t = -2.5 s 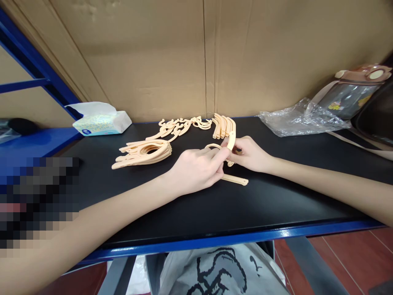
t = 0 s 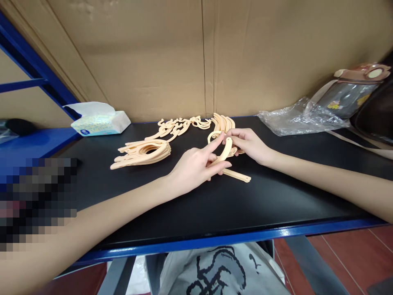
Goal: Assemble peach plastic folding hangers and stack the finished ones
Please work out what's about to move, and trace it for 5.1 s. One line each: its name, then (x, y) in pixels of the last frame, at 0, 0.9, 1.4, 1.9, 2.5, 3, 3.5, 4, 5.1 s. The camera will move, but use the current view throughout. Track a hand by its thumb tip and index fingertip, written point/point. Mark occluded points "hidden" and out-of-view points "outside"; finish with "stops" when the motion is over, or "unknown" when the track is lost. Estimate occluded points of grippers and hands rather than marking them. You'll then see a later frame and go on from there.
left hand: (229, 165)/(228, 136) (231, 156)/(230, 166) (228, 151)/(231, 165) (228, 150)/(229, 160) (226, 150)/(228, 159) (227, 151)/(229, 161) (227, 152)/(229, 163) (227, 153)/(228, 164) (227, 153)/(227, 165)

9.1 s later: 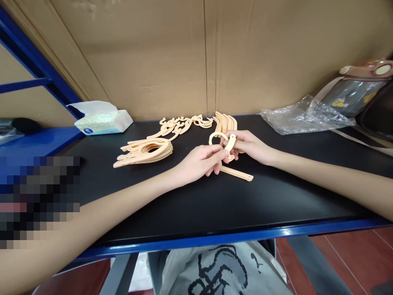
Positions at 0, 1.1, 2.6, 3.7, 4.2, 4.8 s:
peach plastic hanger arm: (223, 154) (224, 156) (210, 149) (209, 163) (211, 167) (210, 167)
left hand: (229, 152)/(227, 164) (231, 154)/(229, 166) (225, 148)/(222, 151) (225, 165)/(217, 166) (225, 170)/(223, 167) (224, 170)/(216, 171)
right hand: (224, 143)/(224, 148) (222, 145)/(225, 150) (227, 132)/(229, 142) (230, 140)/(231, 150) (228, 140)/(228, 150) (224, 145)/(225, 148)

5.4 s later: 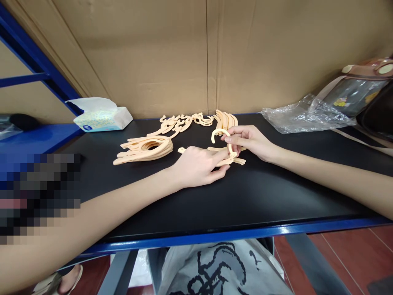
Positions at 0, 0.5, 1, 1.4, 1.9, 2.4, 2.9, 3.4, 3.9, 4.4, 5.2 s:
peach plastic hanger hook: (228, 136) (227, 137) (227, 136) (226, 137) (227, 138) (228, 138) (228, 137) (230, 134) (233, 132) (233, 129) (229, 140)
peach plastic hanger arm: (211, 164) (212, 164) (212, 163) (211, 163) (211, 163) (210, 163) (210, 161) (209, 161) (205, 159) (207, 158) (204, 179)
left hand: (225, 165)/(226, 159) (226, 166)/(228, 158) (227, 164)/(225, 158) (227, 163)/(227, 156) (226, 165)/(224, 158) (225, 165)/(225, 157) (225, 163)/(222, 157) (226, 162)/(219, 158) (224, 158)/(218, 156) (224, 157)/(223, 153) (234, 161)/(237, 167)
right hand: (224, 140)/(224, 143) (224, 142)/(222, 144) (225, 139)/(225, 143) (225, 141)/(225, 147) (224, 143)/(228, 149) (224, 144)/(231, 148) (224, 144)/(230, 146) (226, 142)/(228, 143) (227, 141)/(229, 140) (227, 134)/(229, 139) (225, 144)/(232, 151)

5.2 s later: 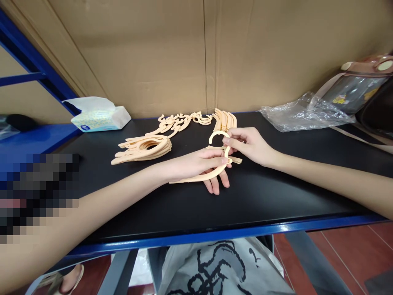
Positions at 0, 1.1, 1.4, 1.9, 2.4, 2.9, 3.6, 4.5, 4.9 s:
peach plastic hanger hook: (227, 138) (234, 145) (234, 144) (235, 145) (238, 147) (238, 148) (238, 147) (211, 127) (207, 126)
peach plastic hanger arm: (202, 178) (205, 180) (205, 180) (205, 180) (205, 182) (205, 182) (205, 182) (197, 170) (195, 170)
peach plastic hanger arm: (225, 156) (225, 156) (224, 152) (224, 152) (228, 148) (229, 149) (233, 149) (238, 140) (235, 147)
left hand: (232, 160)/(235, 166) (235, 166)/(244, 171) (235, 166)/(244, 171) (234, 166)/(245, 170) (234, 173)/(244, 180) (235, 175)/(244, 181) (235, 173)/(242, 182) (219, 142)/(224, 147) (216, 140)/(219, 148)
right hand: (224, 142)/(231, 149) (223, 143)/(221, 150) (220, 154)/(218, 153) (220, 156)/(219, 155) (220, 151)/(216, 153) (220, 153)/(217, 154) (220, 153)/(217, 153) (225, 141)/(227, 146) (219, 149)/(220, 143)

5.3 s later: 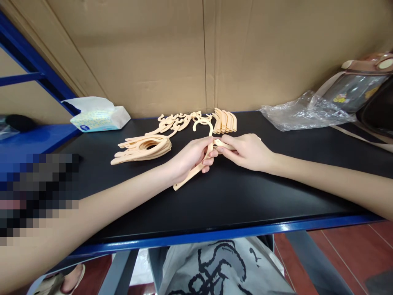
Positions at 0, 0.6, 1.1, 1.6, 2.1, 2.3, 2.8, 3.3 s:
left hand: (217, 139)/(223, 148) (218, 139)/(228, 144) (217, 140)/(228, 144) (216, 140)/(228, 139) (219, 142)/(227, 140) stops
right hand: (219, 148)/(226, 151) (221, 149)/(225, 153) (219, 148)/(220, 149) (219, 148)/(223, 151) (218, 149)/(219, 150) (218, 150)/(215, 146) (218, 151)/(213, 144) (219, 152)/(221, 153)

